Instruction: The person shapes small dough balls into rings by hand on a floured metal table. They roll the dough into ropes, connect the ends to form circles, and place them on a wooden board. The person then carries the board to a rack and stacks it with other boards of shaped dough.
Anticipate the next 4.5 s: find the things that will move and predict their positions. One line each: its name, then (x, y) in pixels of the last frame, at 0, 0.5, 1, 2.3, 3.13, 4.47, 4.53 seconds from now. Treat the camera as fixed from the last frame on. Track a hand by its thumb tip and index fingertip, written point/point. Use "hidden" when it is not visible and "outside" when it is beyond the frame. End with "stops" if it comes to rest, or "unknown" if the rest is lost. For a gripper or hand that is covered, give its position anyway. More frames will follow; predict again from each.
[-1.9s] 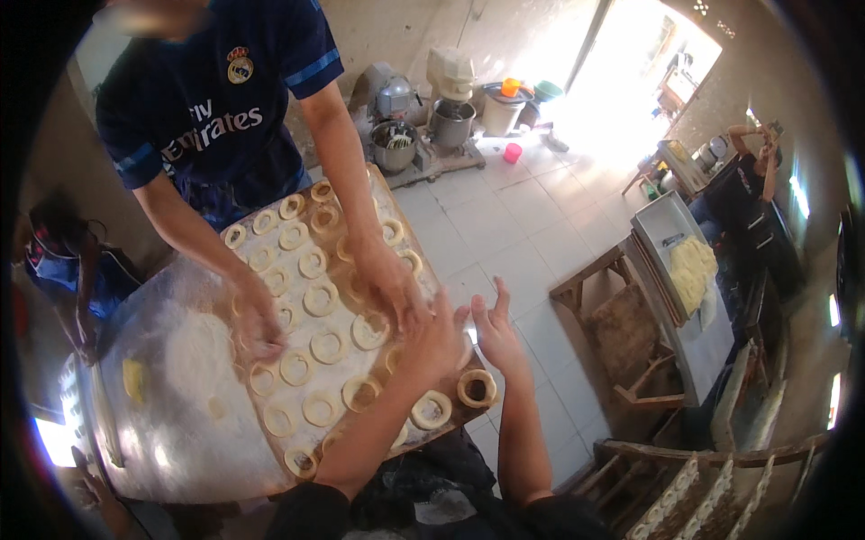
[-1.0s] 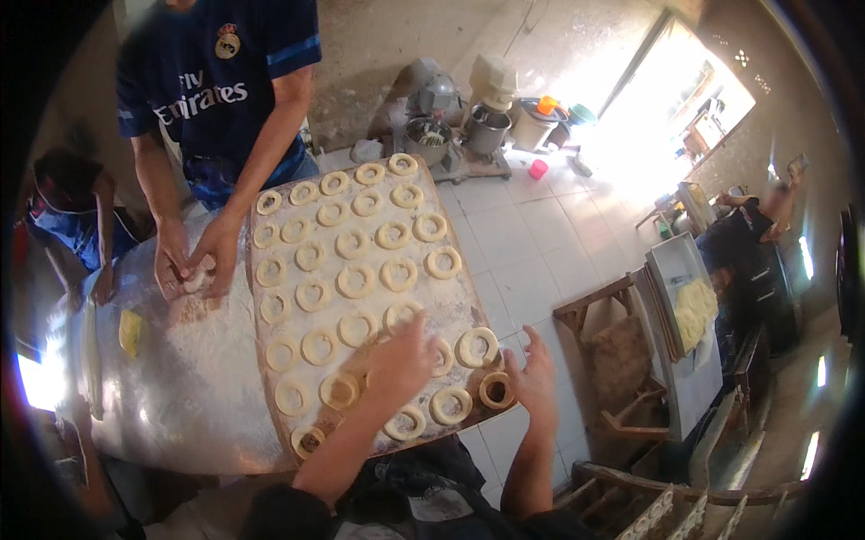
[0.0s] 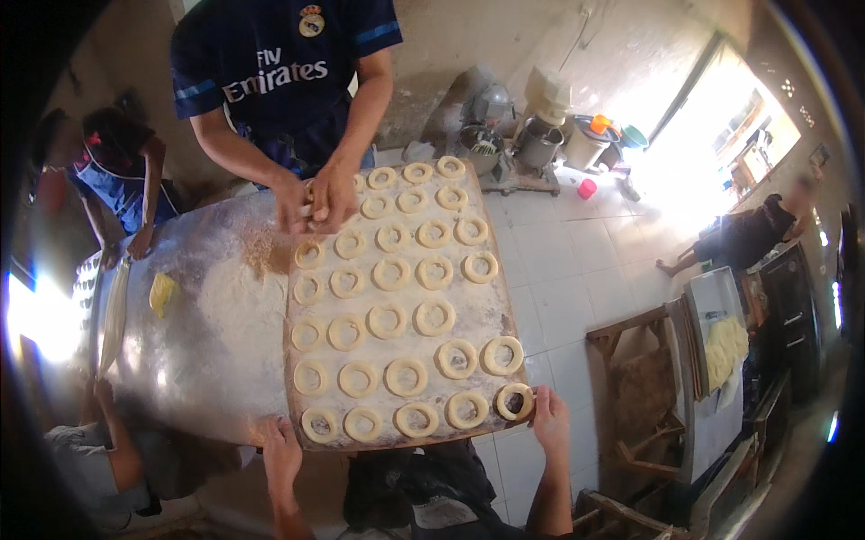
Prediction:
wooden board of dough rings: (399, 300) (402, 310) (404, 304) (426, 285) (591, 308) (559, 391) (540, 389)
left hand: (284, 420)/(279, 418) (298, 416)/(300, 420) (295, 401)/(301, 410) (273, 357)/(301, 346) (456, 189)/(472, 229) (576, 234)/(567, 247) (568, 239)/(558, 252)
right hand: (542, 387)/(531, 395) (547, 385)/(534, 394) (544, 381)/(531, 387) (575, 404)/(532, 394) (500, 529)/(504, 482) (371, 376)/(385, 377) (350, 356)/(366, 360)

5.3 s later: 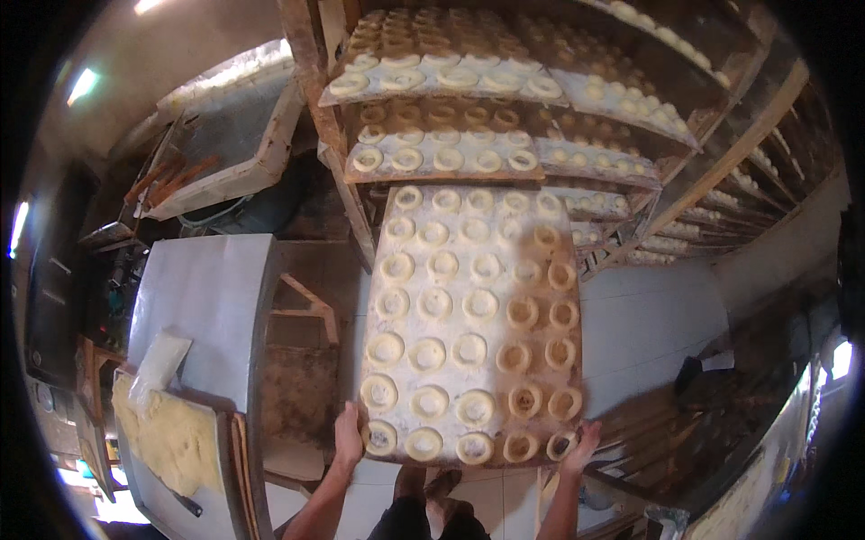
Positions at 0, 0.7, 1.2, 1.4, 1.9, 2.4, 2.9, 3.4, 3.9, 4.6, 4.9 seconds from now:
wooden board of dough rings: (473, 317) (443, 253) (450, 246) (452, 232) (449, 200) (449, 200) (452, 218) hidden hidden hidden hidden
dough piece shaped into a ring: hidden hidden hidden hidden hidden hidden hidden hidden (469, 407) (499, 408) (509, 409)
flat dough disc: hidden hidden hidden hidden hidden hidden hidden hidden (527, 413) (604, 437) (629, 443)
left hand: (351, 405)/(366, 415) (330, 302)/(352, 307) (354, 354)/(350, 339) (356, 332)/(344, 318) (369, 253)/(362, 239) (365, 244)/(360, 231) (347, 226)/(349, 223) (376, 213)/(377, 223) (489, 242)/(494, 245) (550, 398)/(560, 407) (615, 439)/(616, 450)
right hand: (593, 425)/(581, 421) (565, 307)/(547, 311) (559, 326)/(542, 322) (558, 310)/(545, 306) (545, 236)/(533, 230) (548, 229)/(536, 225) (527, 209)/(525, 212) (369, 312)/(373, 321) (465, 406)/(465, 414) (514, 401)/(520, 410) (498, 396)/(495, 423)

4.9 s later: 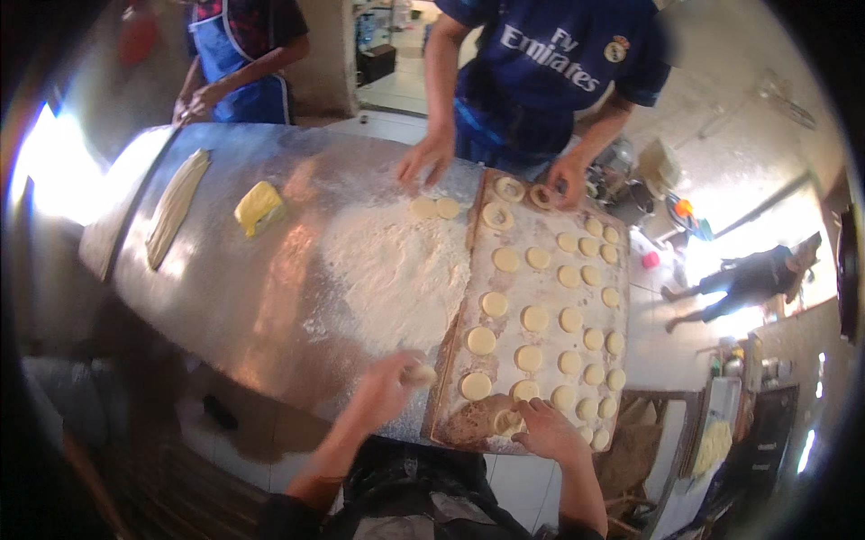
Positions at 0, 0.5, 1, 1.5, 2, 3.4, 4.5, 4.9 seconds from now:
dough piece shaped into a ring: (507, 421) (420, 297) (407, 310) (438, 386) (491, 451) (471, 421) (461, 413) (462, 422)
flat dough disc: (422, 374) (395, 340) (372, 308) stops
dough piece shaped into a ring: (526, 393) (526, 393) (526, 393) (526, 393) (526, 393) (526, 393) (526, 393) (505, 386)
left hand: (426, 378)/(419, 361) (373, 315)/(372, 297) (401, 328)/(403, 321) (428, 396)/(431, 373) (467, 445)/(474, 425) (469, 427)/(473, 401) (452, 416)/(442, 374) (479, 385)/(473, 375)
right hand: (519, 434)/(520, 411) (435, 315)/(449, 305) (421, 319)/(429, 305) (449, 363)/(466, 350) (511, 422)/(487, 397) (478, 437)/(482, 403) (482, 416)/(511, 394) (503, 388)/(516, 378)

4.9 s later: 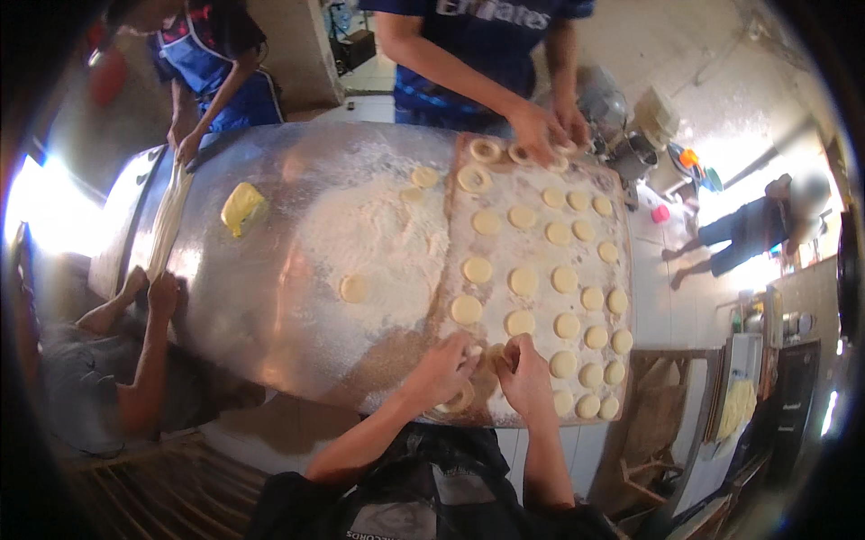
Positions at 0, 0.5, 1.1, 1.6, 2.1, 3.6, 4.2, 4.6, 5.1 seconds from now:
dough piece shaped into a ring: (500, 355) (414, 269) (363, 334) (342, 367) (421, 392) (458, 343) stops
flat dough disc: (470, 352) (431, 328) (384, 298) stops
dough piece shaped into a ring: (520, 324) (520, 324) (520, 324) (520, 324) (520, 324) (520, 324) (508, 311) (410, 251) (378, 285)
flat dough disc: (466, 309) (466, 309) (466, 309) (466, 309) (466, 309) (466, 309) (464, 303) (416, 282) (362, 258)
left hand: (470, 356)/(464, 346) (386, 286)/(384, 273) (372, 341)/(371, 324) (324, 351)/(330, 345) (404, 360)/(412, 351) (442, 350)/(431, 303) (473, 303)/(465, 289) (373, 256)/(369, 239) (382, 298)/(378, 276)
right hand: (497, 357)/(509, 346) (417, 271)/(429, 267) (385, 310)/(392, 281) (403, 344)/(394, 314) (428, 377)/(445, 335) (464, 340)/(479, 309) (500, 310)/(510, 289) (418, 253)/(420, 242) (405, 251)/(412, 224)

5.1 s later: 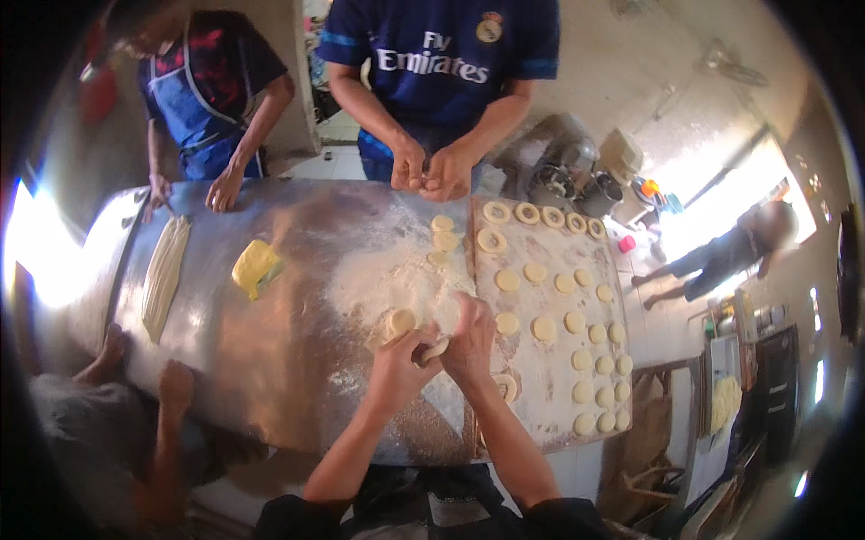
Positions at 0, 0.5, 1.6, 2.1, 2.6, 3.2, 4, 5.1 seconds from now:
dough piece shaped into a ring: (434, 350) (446, 373) (585, 388) (559, 387) (543, 386) stops
dough piece shaped into a ring: (543, 328) (543, 328) (543, 328) (543, 328) (543, 328) (541, 329) (446, 325) hidden
left hand: (438, 361)/(432, 341) (435, 373)/(435, 362) (569, 364)/(564, 362) (541, 346)/(515, 327) (521, 396)/(515, 353) (506, 337)/(494, 310) (436, 328)/(430, 317) (308, 337)/(316, 306)
right hand: (452, 316)/(464, 293) (459, 358)/(455, 340) (583, 378)/(585, 349) (562, 357)/(578, 334) (535, 385)/(548, 358) (542, 340)/(550, 326) (450, 322)/(456, 313) (346, 347)/(337, 317)

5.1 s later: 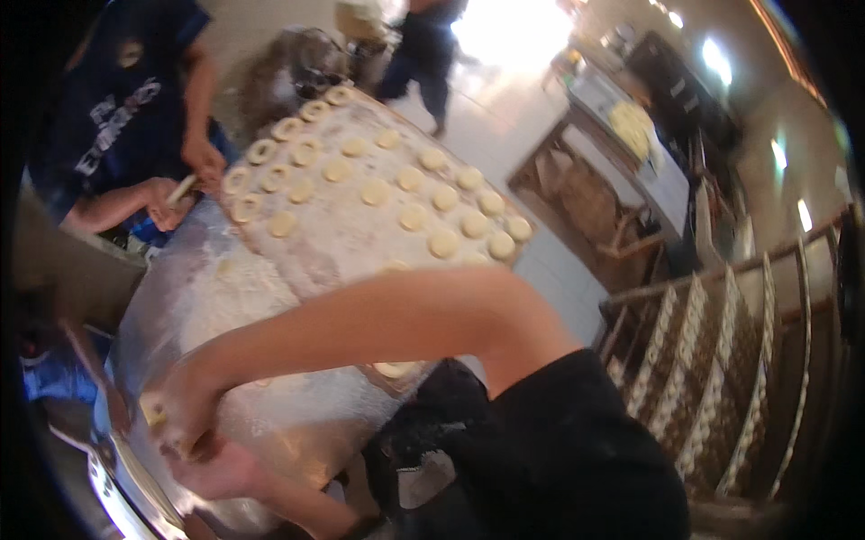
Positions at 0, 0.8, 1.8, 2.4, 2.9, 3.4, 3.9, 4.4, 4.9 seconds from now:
dough piece shaped into a ring: hidden hidden hidden (426, 318) (414, 303) (406, 317) hidden hidden hidden
flat dough disc: (465, 268) (465, 268) (465, 268) (465, 268) (465, 268) (465, 268) (462, 271) (473, 237) (267, 296)
flat dough disc: (431, 243) (431, 243) (431, 243) (431, 243) (431, 243) (431, 243) (431, 243) (432, 222) (235, 355)
left hand: (174, 453)/(161, 426) (286, 366)/(267, 353) (461, 201)/(434, 199) (413, 312)/(410, 302) (411, 303)/(399, 295) (406, 328)/(360, 307) (414, 296)/(382, 277) (444, 226)/(432, 218) (242, 346)/(235, 342)
right hand: (172, 446)/(159, 428) (292, 426)/(265, 425) (424, 180)/(391, 172) (443, 306)/(398, 297) (421, 290)/(398, 277) (417, 312)/(408, 267) (452, 282)/(445, 250) (475, 239)/(469, 219) (274, 290)/(267, 278)

